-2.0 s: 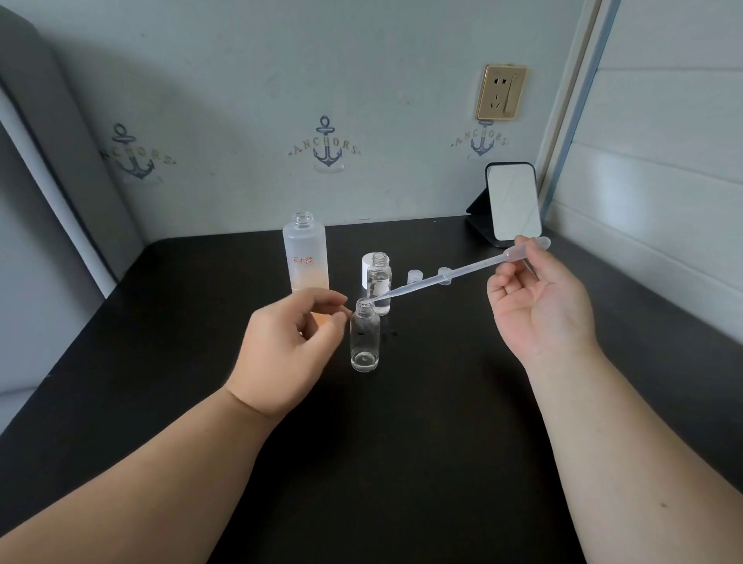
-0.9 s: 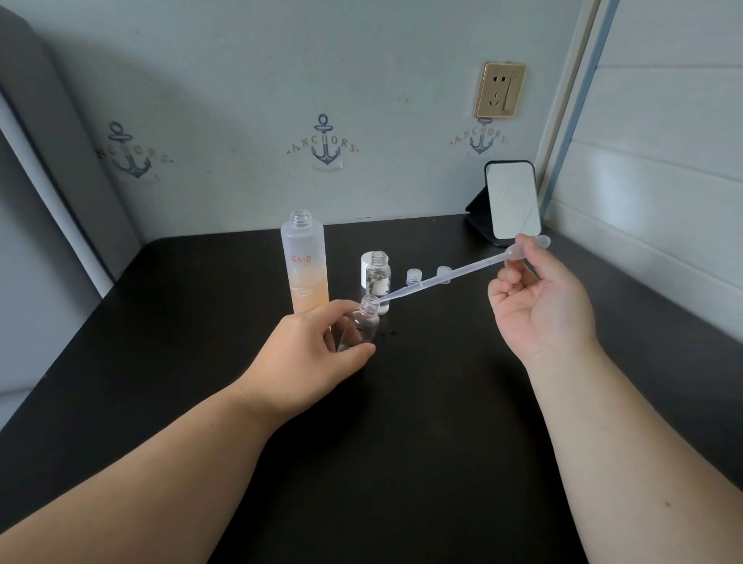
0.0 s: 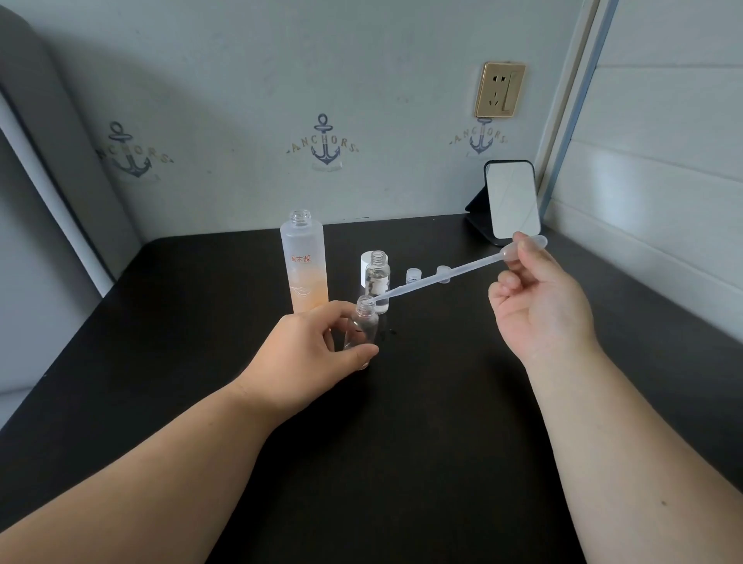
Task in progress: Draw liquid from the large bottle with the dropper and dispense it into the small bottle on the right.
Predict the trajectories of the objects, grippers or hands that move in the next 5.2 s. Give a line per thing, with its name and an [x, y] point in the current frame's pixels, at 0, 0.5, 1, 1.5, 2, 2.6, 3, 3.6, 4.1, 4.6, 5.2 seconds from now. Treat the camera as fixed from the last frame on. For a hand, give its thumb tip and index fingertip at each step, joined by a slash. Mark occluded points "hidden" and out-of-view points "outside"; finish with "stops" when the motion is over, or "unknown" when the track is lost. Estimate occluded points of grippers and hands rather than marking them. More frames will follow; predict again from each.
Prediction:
translucent plastic dropper: [457, 271] [460, 263] [455, 260] [455, 239] [461, 252] [396, 289] [396, 287] [434, 259] [463, 248] [456, 267] [457, 269]
large frosted orange bottle: [305, 271] [305, 271] [306, 272] [326, 276] [329, 287] [342, 299] [342, 298] [332, 291] [316, 272] stops
left hand: [373, 349]/[366, 324] [367, 325]/[361, 311] [334, 298]/[311, 268] [330, 305]/[327, 268] [318, 313]/[316, 266] [327, 318]/[330, 275] [330, 318]/[329, 274] [323, 316]/[319, 269] [324, 298]/[318, 274] [333, 298]/[303, 269] [313, 298]/[323, 295]
right hand: [512, 243]/[511, 240] [516, 243]/[508, 243] [508, 247]/[504, 242] [519, 239]/[511, 239] [516, 245]/[513, 241] [434, 277]/[432, 271] [438, 275]/[431, 268] [489, 248]/[483, 243] [525, 243]/[524, 244] [514, 243]/[507, 243] [514, 241]/[510, 242]

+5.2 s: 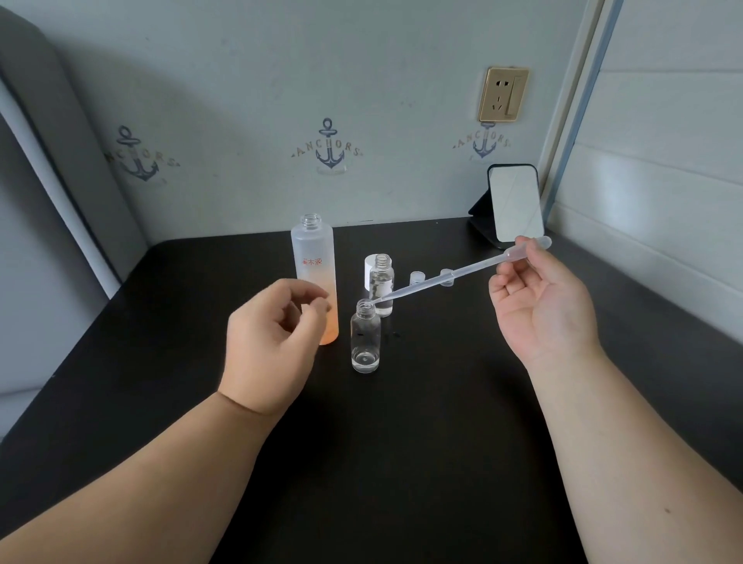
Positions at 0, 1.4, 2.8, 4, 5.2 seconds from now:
translucent plastic dropper: [461, 272] [461, 275] [464, 266] [462, 247] [395, 291]
large frosted orange bottle: [316, 278] [316, 278] [316, 278] [327, 284] [350, 300]
left hand: [318, 301]/[328, 297] [376, 349]/[368, 312] [301, 287]/[287, 269] [324, 311]/[321, 271] [338, 320]/[338, 278]
right hand: [517, 245]/[513, 245] [515, 245]/[516, 250] [519, 248]/[515, 247] [524, 244]/[519, 242] [437, 281]/[430, 277]

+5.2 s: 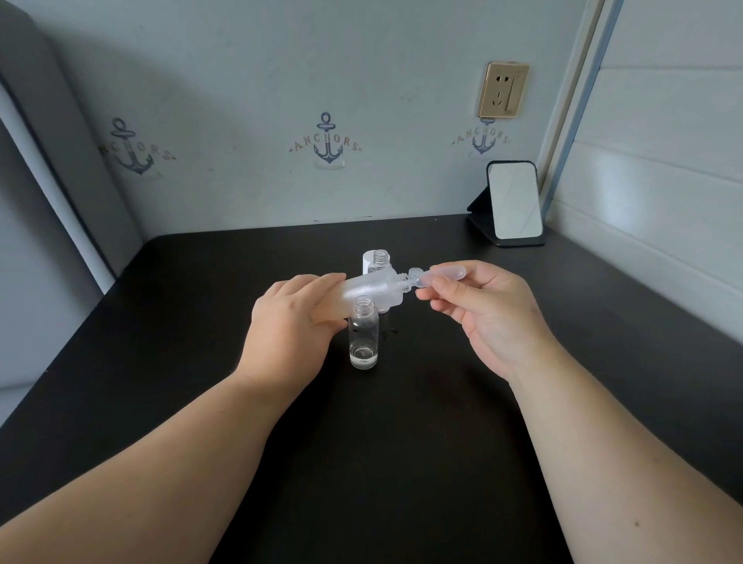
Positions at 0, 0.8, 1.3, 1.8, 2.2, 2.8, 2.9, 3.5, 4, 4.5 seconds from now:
translucent plastic dropper: [394, 287] [455, 251] [467, 248] [462, 267] [462, 268] [461, 269] [462, 269] [462, 273] [461, 273] [463, 267]
large frosted orange bottle: [348, 297] [333, 287] [319, 272] [312, 273] stops
left hand: [335, 316]/[336, 274] [327, 311]/[319, 261] [331, 297]/[313, 265] [334, 296]/[301, 263] [283, 292]/[286, 270] [384, 348]/[370, 325] [378, 347]/[369, 330] [372, 348]/[368, 320] [373, 347]/[369, 322] [382, 351]/[357, 331]
right hand: [436, 278]/[429, 273] [515, 242]/[507, 240] [527, 243]/[529, 249] [518, 243]/[514, 245] stops

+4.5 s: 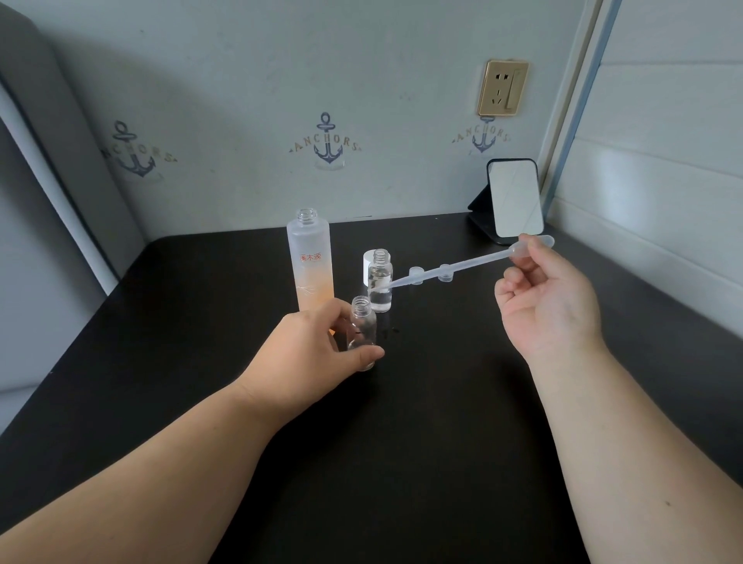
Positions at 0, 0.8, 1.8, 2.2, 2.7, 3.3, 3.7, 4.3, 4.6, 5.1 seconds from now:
translucent plastic dropper: [463, 265] [457, 256] [459, 241] [443, 256] [391, 285] [402, 280] [425, 263] [460, 240] [460, 263] [459, 269]
large frosted orange bottle: [312, 272] [313, 274] [326, 277] [335, 286] [346, 294] [342, 294] [339, 289] [318, 271] [307, 271] [311, 272]
left hand: [383, 350]/[357, 330] [331, 293]/[297, 258] [329, 301]/[327, 269] [325, 312]/[317, 269] [333, 313]/[328, 273] [333, 313]/[327, 272] [328, 313]/[322, 270] [324, 296]/[314, 275] [324, 291]/[300, 269] [315, 290]/[294, 263]
right hand: [519, 244]/[515, 242] [517, 243]/[507, 244] [523, 238]/[514, 236] [497, 245]/[494, 243] [428, 275]/[427, 270] [452, 265]/[440, 260] [479, 251]/[472, 244] [521, 241]/[517, 242] [515, 246]/[512, 247] [513, 245]/[510, 246]

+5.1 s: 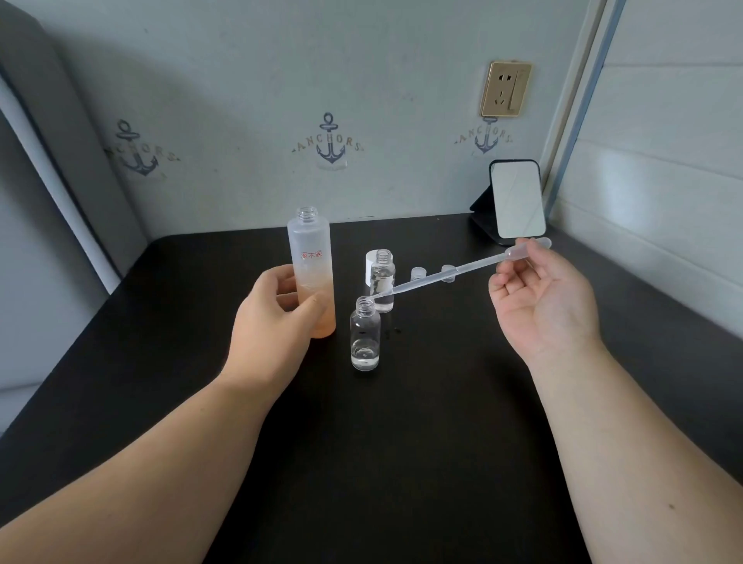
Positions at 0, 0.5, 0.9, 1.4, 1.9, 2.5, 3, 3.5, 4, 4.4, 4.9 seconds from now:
translucent plastic dropper: [462, 270] [462, 269] [463, 269] [463, 271] [462, 272] [465, 267] [467, 263] [461, 264] [459, 240] [464, 241] [440, 264]
large frosted orange bottle: [313, 272] [313, 271] [313, 271] [313, 271] [313, 271] [313, 271] [313, 271] [313, 272] [323, 273] [331, 275] [343, 291]
left hand: [318, 290]/[297, 263] [371, 334]/[369, 308] [374, 344]/[371, 327] [374, 343]/[371, 322] [376, 344]/[371, 324] [379, 346]/[369, 326] [385, 337]/[370, 316] [328, 290]/[291, 253] [335, 294]/[319, 261] [334, 300]/[327, 264] [331, 314]/[331, 272]
right hand: [517, 246]/[514, 247] [518, 243]/[516, 244] [518, 243]/[517, 242] [516, 242]/[518, 247] [514, 244]/[520, 245] [521, 242]/[518, 241] [523, 244]/[518, 242] [517, 247]/[512, 246] [520, 242]/[514, 241] [526, 239]/[518, 239] [487, 251]/[486, 249]

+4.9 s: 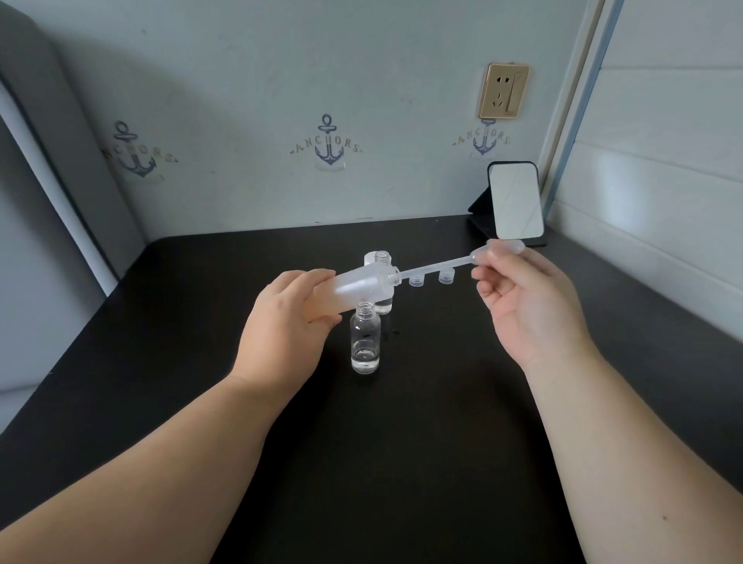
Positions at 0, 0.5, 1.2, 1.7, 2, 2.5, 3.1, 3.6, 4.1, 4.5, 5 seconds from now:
translucent plastic dropper: [439, 266] [391, 290] [417, 273] [457, 252] [465, 243] [465, 267] [463, 271] stops
large frosted orange bottle: [341, 293] [349, 296] [342, 293] [333, 285] [327, 275] [320, 275] stops
left hand: [329, 317]/[329, 274] [333, 316]/[336, 276] [332, 314]/[330, 273] [326, 309]/[317, 267] [329, 299]/[317, 263] [336, 295]/[309, 264] [289, 291]/[287, 267] [380, 344]/[367, 321] [376, 351]/[369, 335] stops
right hand: [486, 253]/[484, 251] [428, 280]/[428, 275] [469, 260]/[461, 255] [517, 244]/[509, 241] [529, 241]/[525, 246] [521, 244]/[517, 249] [517, 245]/[515, 248] [517, 243]/[516, 246] [519, 242]/[519, 247] stops

